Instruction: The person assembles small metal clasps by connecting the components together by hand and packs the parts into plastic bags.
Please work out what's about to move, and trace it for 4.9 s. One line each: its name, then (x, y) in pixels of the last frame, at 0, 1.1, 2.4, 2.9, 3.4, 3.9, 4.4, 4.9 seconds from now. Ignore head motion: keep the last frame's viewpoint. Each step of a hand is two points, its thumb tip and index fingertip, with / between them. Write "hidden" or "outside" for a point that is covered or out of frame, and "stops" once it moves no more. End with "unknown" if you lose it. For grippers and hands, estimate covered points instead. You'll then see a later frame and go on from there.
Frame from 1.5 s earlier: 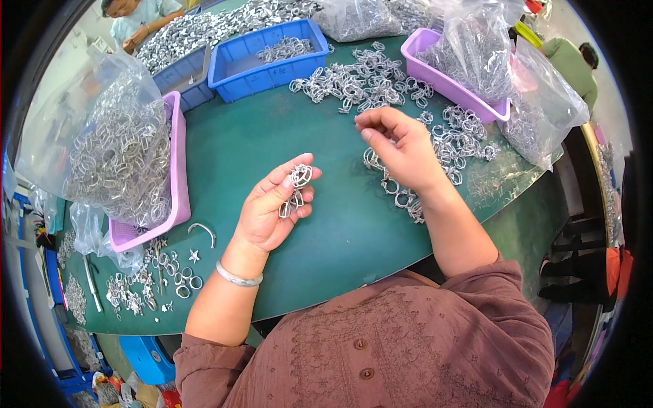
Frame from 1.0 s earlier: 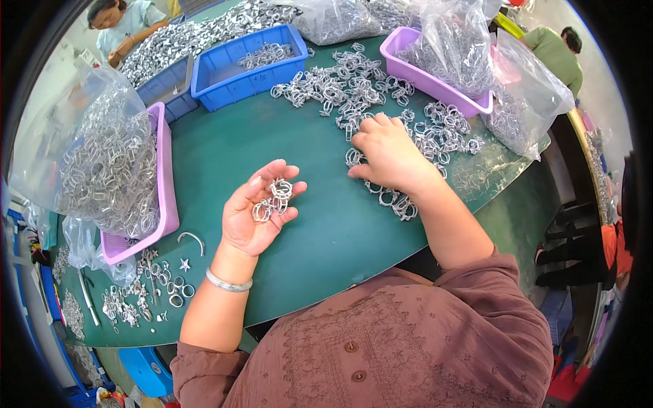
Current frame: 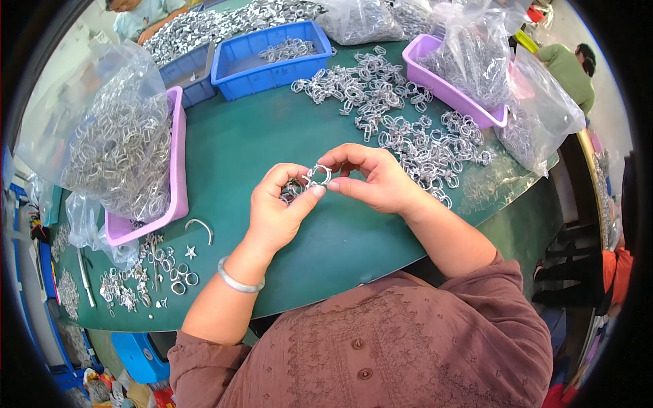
silver ring clasp: (319, 175) (321, 178) (321, 179) (323, 180) (321, 179) (320, 173) (425, 114) hidden
left hand: (320, 189)/(311, 179) (318, 190)/(312, 173) (317, 188)/(313, 174) (319, 192)/(313, 177) (311, 185)/(314, 171) (300, 176)/(312, 171) (287, 175)/(297, 172) (295, 175)/(303, 173)
right hand: (333, 184)/(324, 166) (333, 184)/(325, 168) (331, 182)/(323, 175) (330, 184)/(324, 179) (334, 177)/(327, 177) (334, 174)/(332, 170) (432, 121)/(433, 116) (567, 81)/(568, 79)

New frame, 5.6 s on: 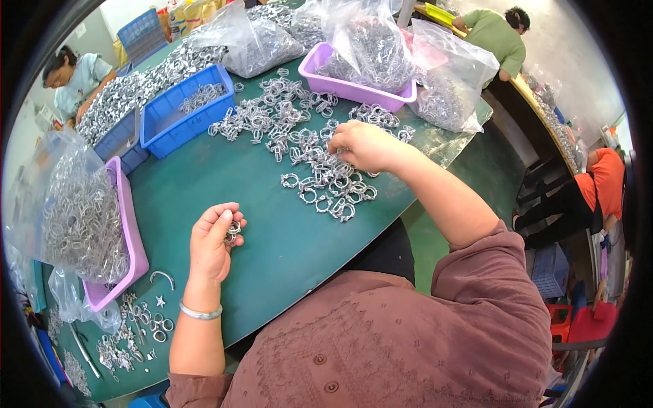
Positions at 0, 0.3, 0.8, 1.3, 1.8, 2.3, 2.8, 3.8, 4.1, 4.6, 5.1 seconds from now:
bunch of silver metal clasps: (233, 234) (236, 234) (249, 238) (239, 233) (241, 232) (242, 231) (237, 235) (232, 229) stops
silver ring clasp: hidden hidden (272, 198) (258, 220) (255, 222) (262, 219) (262, 222) (258, 217) stops
silver ring clasp: hidden hidden (256, 193) (246, 209) (248, 206) hidden hidden (244, 254) stops
left hand: (228, 211)/(235, 207) (232, 211)/(240, 207) (246, 214)/(254, 208) (235, 210)/(245, 205) (237, 209)/(244, 201) (256, 234)/(246, 211) (266, 234)/(258, 209) (253, 226)/(253, 206) (252, 226)/(251, 205) (251, 222)/(253, 205) (250, 220)/(254, 208)
right hand: (344, 159)/(335, 153) (340, 155)/(336, 150) (289, 199)/(287, 195) (270, 217)/(267, 216) (264, 222)/(258, 209) (269, 214)/(261, 201) (269, 218)/(260, 202) (270, 209)/(263, 199) (267, 212)/(261, 210) (267, 210)/(263, 212) (266, 210)/(263, 216)

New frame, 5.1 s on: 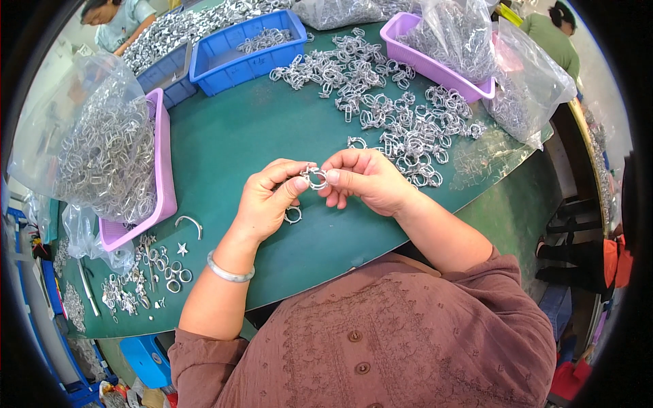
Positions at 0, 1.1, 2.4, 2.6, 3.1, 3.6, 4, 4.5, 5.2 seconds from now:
bunch of silver metal clasps: (283, 188) (294, 193) (284, 186) (286, 186) (285, 185) (260, 175) (264, 175) (290, 197) (282, 179)
silver ring clasp: (293, 214) (293, 214) (293, 214) (293, 214) (293, 214) (293, 214) (300, 198) (317, 179) (314, 177)
left hand: (307, 180)/(313, 166) (295, 169)/(315, 167) (311, 187)/(307, 167) (314, 189)/(311, 170) (312, 191)/(312, 165) (237, 151)/(260, 136) (254, 147)/(269, 144) (300, 174)/(305, 175) (302, 177)/(301, 163)

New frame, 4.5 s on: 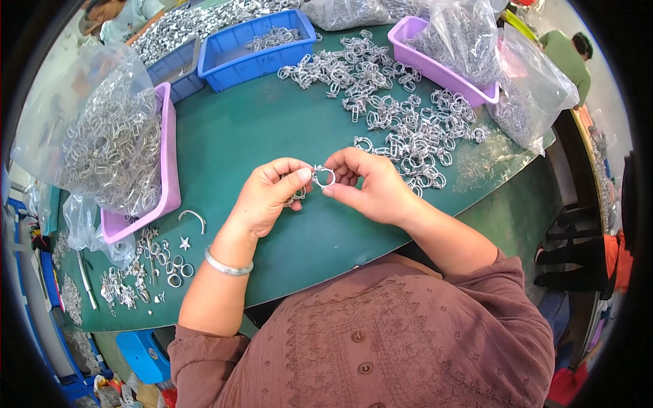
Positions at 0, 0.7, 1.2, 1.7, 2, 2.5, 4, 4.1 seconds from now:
bunch of silver metal clasps: (296, 194) (288, 175) (292, 180) (293, 175) (303, 177) (339, 219) (372, 266) (372, 266)
silver ring clasp: (323, 176) (321, 174) (323, 170) (323, 169) (329, 171) (374, 215) (420, 247) (419, 246)
left hand: (307, 171)/(311, 173) (308, 174)/(307, 161) (317, 185)/(317, 165) (315, 183)/(317, 159) (317, 181)/(322, 158) (340, 210)/(355, 176) (375, 222)/(392, 240) (372, 221)/(390, 241)
right hand: (330, 190)/(330, 171) (332, 183)/(328, 172) (341, 181)/(339, 166) (341, 179)/(338, 159) (343, 183)/(345, 160) (380, 217)/(399, 199) (433, 234)/(419, 238) (432, 231)/(417, 237)

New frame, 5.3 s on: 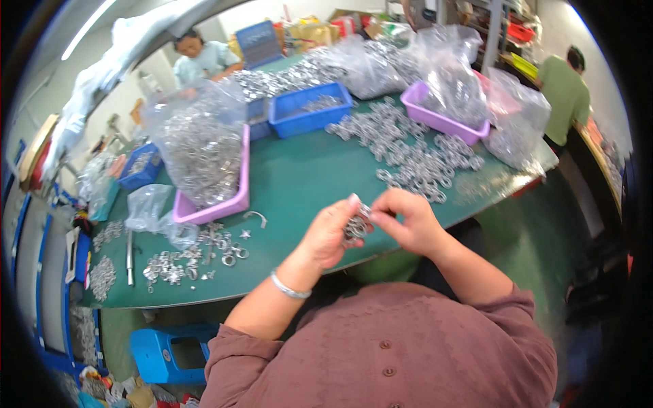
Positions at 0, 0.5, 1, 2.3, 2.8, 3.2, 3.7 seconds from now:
bunch of silver metal clasps: (354, 228) (222, 89) hidden hidden hidden hidden hidden
left hand: (351, 197)/(366, 212) (210, 66)/(224, 67) (178, 109)/(174, 107) (487, 96)/(489, 91) (483, 104)/(478, 105) (478, 90)/(475, 89) (486, 91)/(484, 93)
right hand: (375, 218)/(378, 216) (396, 217)/(413, 224) (459, 202)/(460, 199) (479, 112)/(478, 109) (484, 123)/(484, 127) (483, 118)/(482, 121) (474, 110)/(483, 100)

